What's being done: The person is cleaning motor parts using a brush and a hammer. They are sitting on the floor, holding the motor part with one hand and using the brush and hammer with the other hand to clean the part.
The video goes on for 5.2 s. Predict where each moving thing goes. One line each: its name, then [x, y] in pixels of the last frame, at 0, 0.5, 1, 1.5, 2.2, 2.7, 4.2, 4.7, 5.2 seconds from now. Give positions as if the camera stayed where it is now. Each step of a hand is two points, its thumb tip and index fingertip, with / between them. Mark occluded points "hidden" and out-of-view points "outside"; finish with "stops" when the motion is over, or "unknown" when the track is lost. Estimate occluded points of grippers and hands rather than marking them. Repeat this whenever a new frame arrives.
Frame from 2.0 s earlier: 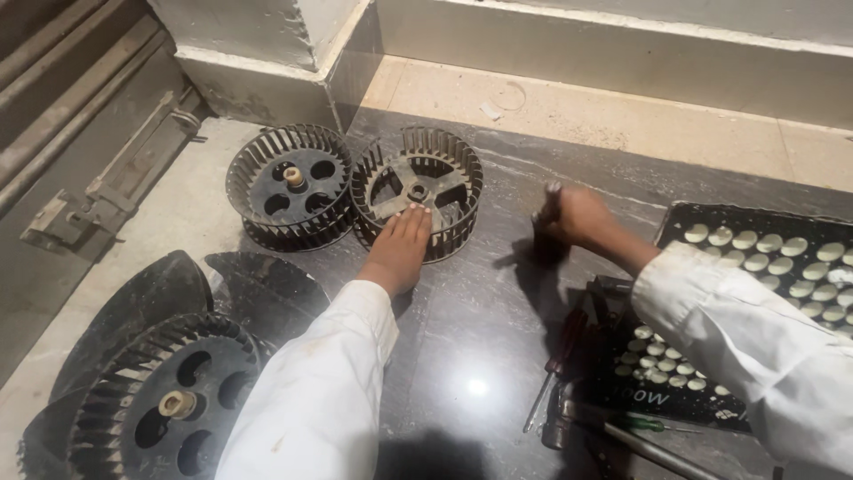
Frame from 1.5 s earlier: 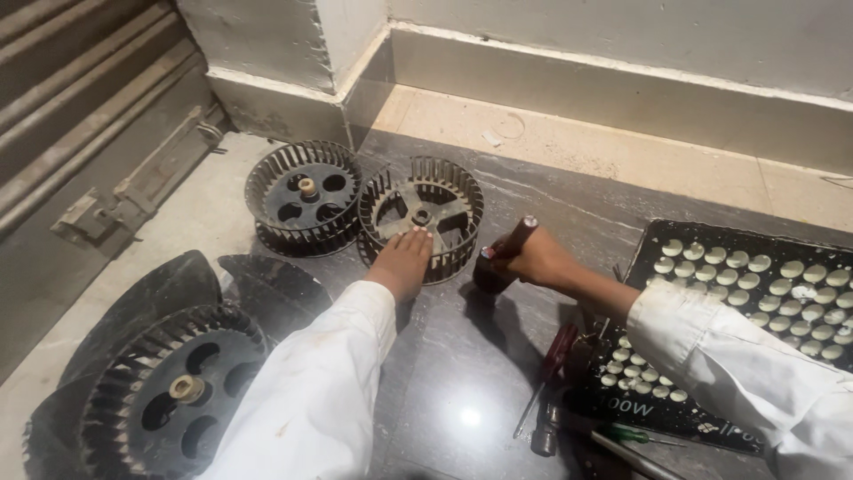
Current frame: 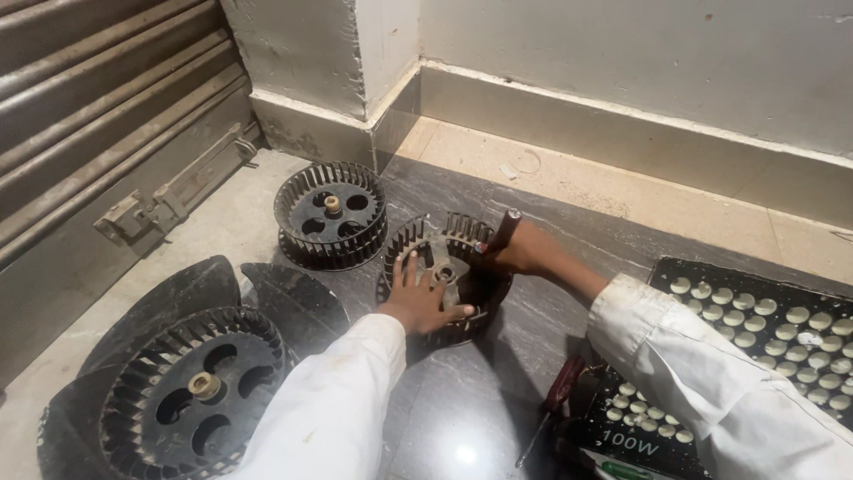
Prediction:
paintbrush with dark red handle: [493, 249] [470, 253] [493, 247] [520, 193] [501, 250] [508, 255] [507, 230] [505, 248] [491, 249]
dusty blower wheel with gray spokes: [444, 276] [447, 277] [449, 286] [441, 285] [439, 292] [446, 287] [462, 286] [458, 284] [454, 284]
left hand: [469, 311]/[445, 275] [478, 321]/[454, 308] [415, 321]/[439, 306] [478, 304]/[458, 299] [420, 355]/[454, 310] [448, 348]/[491, 327] [430, 329]/[485, 331] [404, 325]/[478, 333] [430, 311]/[477, 299]
right hand: [482, 254]/[494, 253] [472, 273]/[479, 264] [485, 262]/[478, 261] [497, 205]/[497, 195] [491, 261]/[487, 256] [500, 267]/[501, 265] [496, 235]/[495, 218] [497, 254]/[489, 245] [477, 261]/[473, 253]

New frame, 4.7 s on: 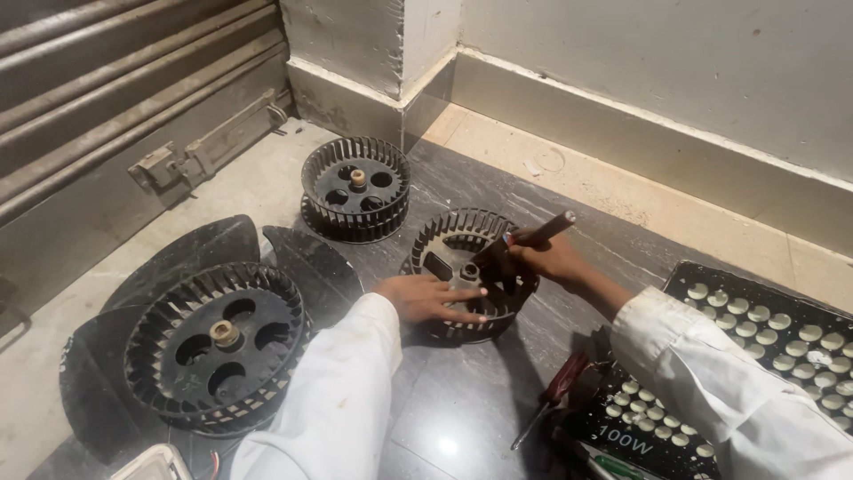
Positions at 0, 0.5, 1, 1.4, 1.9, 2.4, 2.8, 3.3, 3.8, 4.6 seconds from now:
paintbrush with dark red handle: [520, 243] [505, 243] [510, 223] [510, 235] [522, 235] [529, 263] [515, 268] [509, 257] [518, 234] [491, 285]
dusty blower wheel with gray spokes: [469, 273] [464, 272] [458, 274] [462, 284] stops
left hand: [412, 307]/[484, 322] [438, 297]/[486, 290] [466, 308]/[434, 240] [458, 320]/[426, 252] stops
right hand: [511, 248]/[503, 239] [491, 253]/[487, 245] [493, 227]/[491, 229] [503, 234]/[503, 239] [509, 237]/[505, 244] [523, 252]/[516, 267] [505, 263]/[501, 272] [502, 263]/[493, 259] [504, 244]/[501, 237] [496, 281]/[484, 275]

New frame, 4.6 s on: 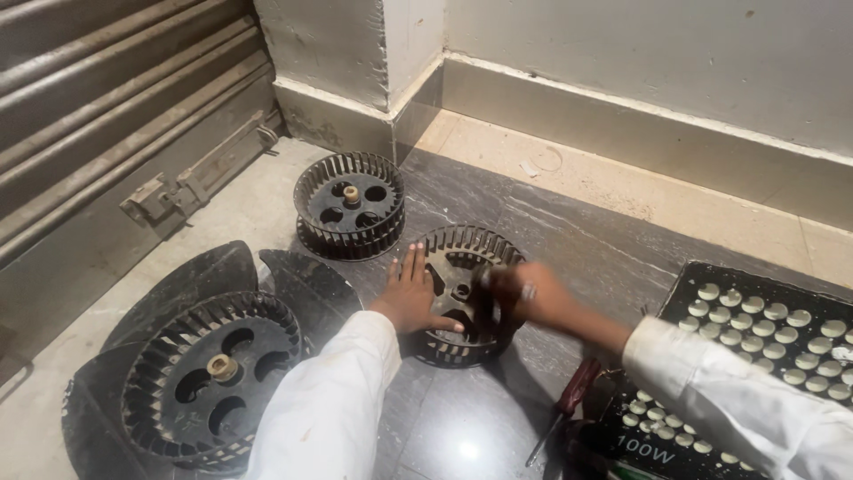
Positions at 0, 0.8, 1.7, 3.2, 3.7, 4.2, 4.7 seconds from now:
paintbrush with dark red handle: [496, 291] [490, 269] [466, 310] [525, 289] [520, 275] [515, 242] [513, 206]
dusty blower wheel with gray spokes: [462, 292] [464, 302] [472, 307] [483, 325] stops
left hand: [460, 328]/[423, 265] [418, 283]/[404, 249] [419, 269]/[415, 249] [439, 272]/[444, 254] [434, 272]/[443, 251] stops
right hand: [500, 287]/[489, 281] [485, 282]/[472, 263] [455, 307]/[439, 297] [530, 291]/[512, 274] [505, 285]/[494, 266] [505, 256]/[492, 237] [511, 225]/[494, 212]

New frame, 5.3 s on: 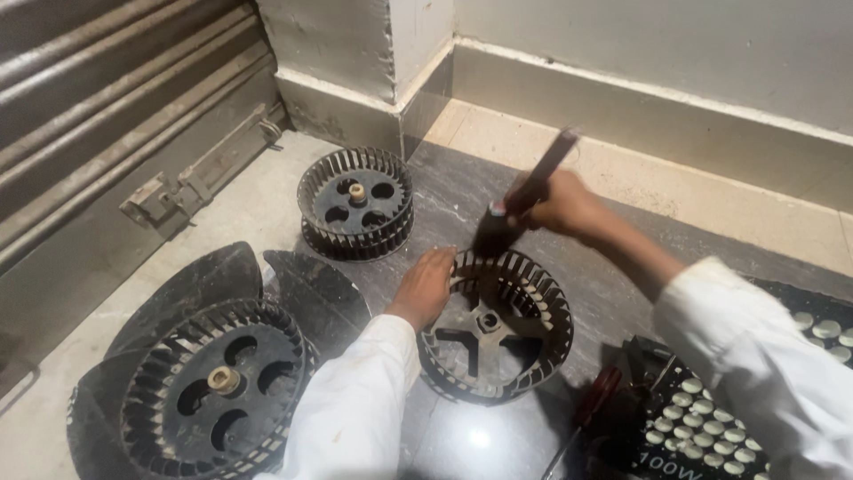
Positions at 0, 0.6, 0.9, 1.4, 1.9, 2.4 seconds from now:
left hand: [443, 270]/[452, 248] [461, 277]/[448, 236] [466, 289]/[447, 241] [471, 287]/[451, 244] [464, 290]/[455, 247] [444, 292]/[443, 253]
right hand: [514, 218]/[507, 206] [519, 229]/[518, 211] [511, 201]/[513, 195] [507, 199]/[509, 205] [518, 186]/[521, 196] [509, 196]/[512, 204]

